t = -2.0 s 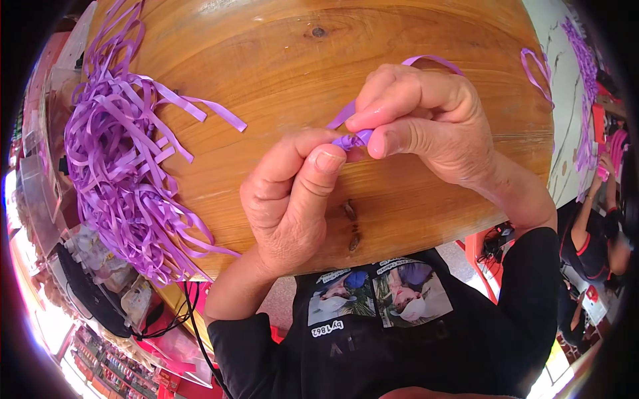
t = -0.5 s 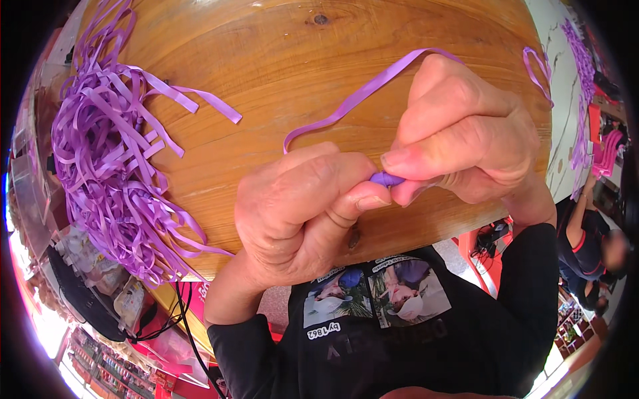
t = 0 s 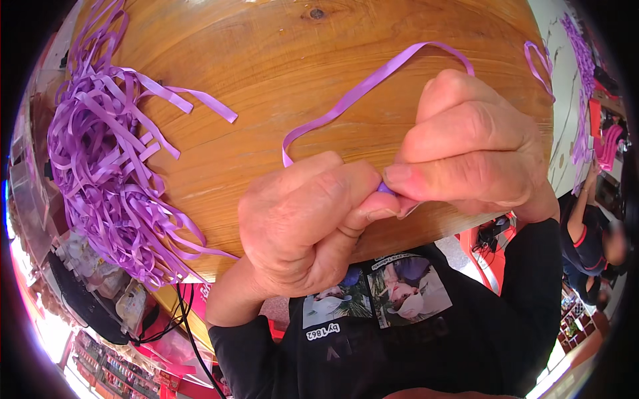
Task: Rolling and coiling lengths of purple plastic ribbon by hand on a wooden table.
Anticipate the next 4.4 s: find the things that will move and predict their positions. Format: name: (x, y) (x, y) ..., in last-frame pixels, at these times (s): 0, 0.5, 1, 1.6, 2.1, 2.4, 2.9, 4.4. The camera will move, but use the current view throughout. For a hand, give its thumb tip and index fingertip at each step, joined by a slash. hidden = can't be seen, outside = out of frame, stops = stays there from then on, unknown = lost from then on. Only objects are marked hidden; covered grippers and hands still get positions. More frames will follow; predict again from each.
purple ribbon with bead: (385, 188) (380, 181) (383, 170) (393, 188) (405, 224) (400, 217) (378, 173) (375, 169)
left hand: (400, 203)/(380, 188) (363, 185)/(383, 181) (373, 168)/(384, 153) (402, 198)/(387, 178) (415, 234)/(404, 212) (413, 232)/(403, 208) (362, 191)/(387, 176) (388, 184)/(370, 147)
right hand: (397, 200)/(401, 185) (390, 208)/(397, 172) (396, 176)/(395, 150) (400, 199)/(409, 170) (407, 218)/(417, 206) (403, 216)/(415, 192) (397, 206)/(372, 127) (406, 161)/(406, 147)

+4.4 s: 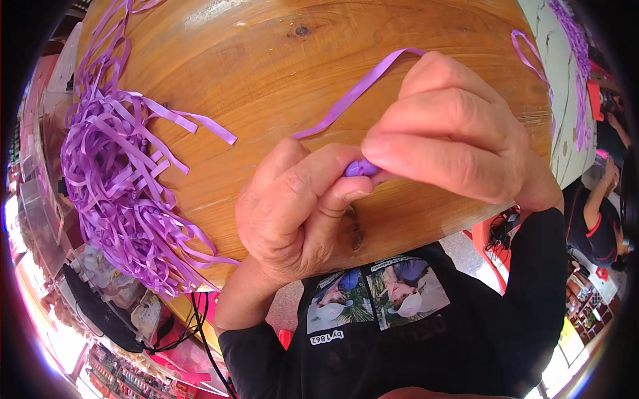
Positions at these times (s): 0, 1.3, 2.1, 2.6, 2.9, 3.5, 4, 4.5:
purple ribbon with bead: (361, 169) (380, 207) (350, 105) (357, 169) (350, 141) (584, 94) (546, 78) hidden
left hand: (375, 182)/(355, 149) (388, 219)/(376, 184) (383, 210)/(356, 204) (360, 193)/(346, 158) (322, 163)/(330, 128) (356, 158)/(363, 145) (365, 158)/(375, 146) (396, 182)/(398, 168)
right hand: (393, 160)/(383, 145) (397, 206)/(385, 173) (386, 237)/(396, 239) (399, 221)/(361, 128) (384, 158)/(375, 123) unknown

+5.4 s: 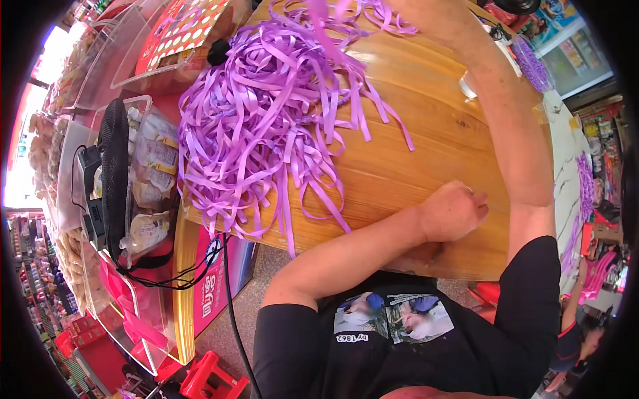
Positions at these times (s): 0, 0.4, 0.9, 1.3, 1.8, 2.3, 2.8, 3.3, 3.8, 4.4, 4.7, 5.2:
purple ribbon with bead: (324, 25) (426, 15) (479, 180) (496, 156) (502, 152) (495, 150) (467, 138) (490, 169) (503, 166) (493, 169) (505, 174) (502, 163)
left hand: (474, 219)/(471, 215) (482, 200)/(491, 190) (473, 141)/(472, 121) (478, 147)/(482, 136) (426, 105)/(429, 78) (455, 141)/(457, 136) (501, 161)/(505, 140) (478, 153)/(487, 133) (495, 166)/(492, 164) (488, 169)/(487, 164) (498, 174)/(499, 168) (498, 176)/(499, 169)
right hand: outside (460, 23)/(432, 7) (501, 144)/(490, 124) (517, 158)/(501, 145) (519, 163)/(508, 157) (529, 165)/(519, 159) (510, 169)/(511, 156) (506, 170)/(507, 160) (511, 175)/(514, 161) (504, 180)/(507, 171) (511, 186)/(504, 174) (502, 180)/(507, 166)

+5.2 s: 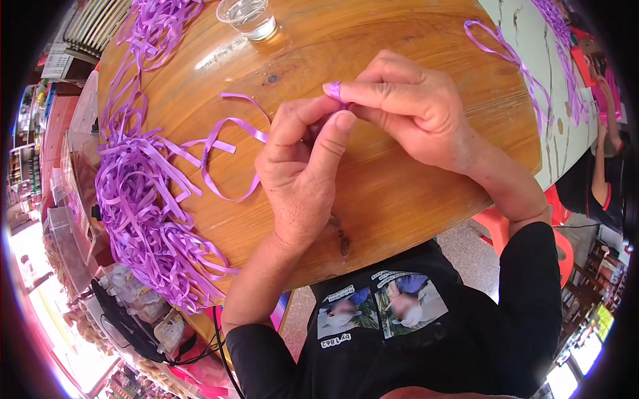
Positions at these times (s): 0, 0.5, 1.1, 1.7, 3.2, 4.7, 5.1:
purple ribbon with bead: (333, 92) (346, 98) (231, 124) (338, 105) (352, 104) (352, 116) (353, 117)
left hand: (342, 115)/(337, 103) (344, 115)/(341, 108) (344, 116)/(346, 108) (339, 110)/(338, 106) (347, 120)/(345, 105) (333, 117)/(336, 113) (335, 122)/(333, 117)
right hand: (360, 111)/(338, 93) (360, 119)/(351, 100) (374, 119)/(361, 108) (363, 115)/(364, 99) (380, 109)/(391, 103) (360, 131)/(351, 103) (370, 124)/(372, 111)

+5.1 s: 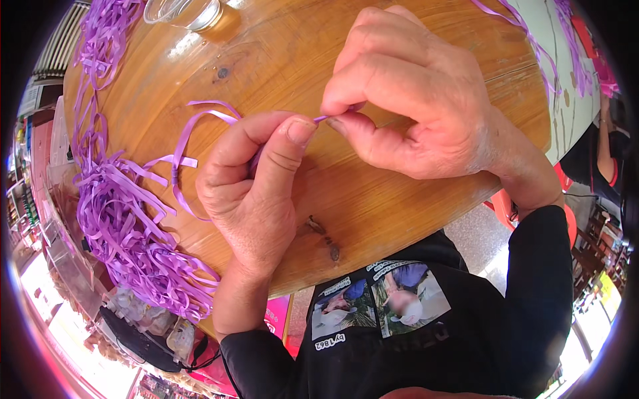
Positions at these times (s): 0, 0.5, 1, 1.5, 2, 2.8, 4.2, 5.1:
purple ribbon with bead: (319, 119) (311, 118) (315, 125) (278, 111) (313, 127) (190, 192) (269, 117) (321, 102)
left hand: (297, 127)/(295, 119) (283, 126)/(278, 119) (291, 134)/(287, 128) (244, 120)/(252, 120) (290, 135)/(292, 124) (49, 283)/(44, 271) (296, 113)/(270, 70) (309, 113)/(308, 111)
right hand: (344, 125)/(344, 110) (337, 124)/(335, 106) (358, 118)/(342, 104) (352, 66)/(345, 55) (337, 134)/(316, 99) (344, 148)/(297, 119) (350, 85)/(315, 75) (359, 95)/(327, 68)

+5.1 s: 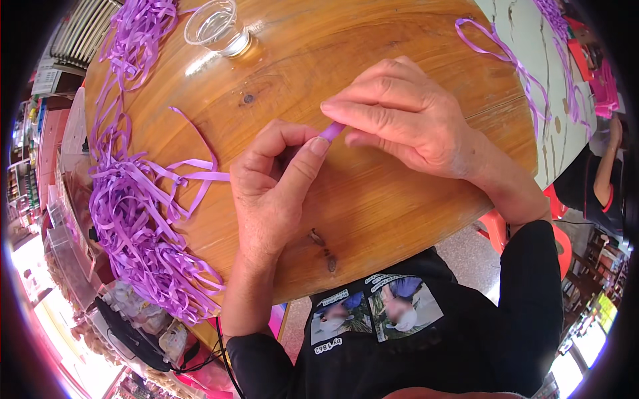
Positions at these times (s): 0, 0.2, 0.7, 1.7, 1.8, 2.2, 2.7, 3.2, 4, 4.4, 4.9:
purple ribbon with bead: (330, 132) (332, 137) (333, 138) (328, 123) (330, 123) (332, 132) (236, 176) (344, 136) (347, 138) (336, 131) (332, 131)
left hand: (320, 140)/(320, 138) (323, 143)/(322, 138) (319, 145)/(316, 140) (336, 142)/(328, 127) (342, 143)/(333, 129) (336, 145)/(332, 135) (340, 149)/(339, 135) (351, 141)/(345, 126) (339, 154)/(343, 135) (329, 148)/(330, 125) (325, 145)/(328, 126)
right hand: (361, 128)/(337, 106) (366, 139)/(341, 121) (366, 135)/(349, 121) (357, 134)/(335, 122) (358, 132)/(337, 119) (355, 140)/(336, 116) (371, 153)/(341, 129) (384, 116)/(375, 101) (368, 136)/(367, 135) (359, 137)/(352, 123) (361, 139)/(351, 126)

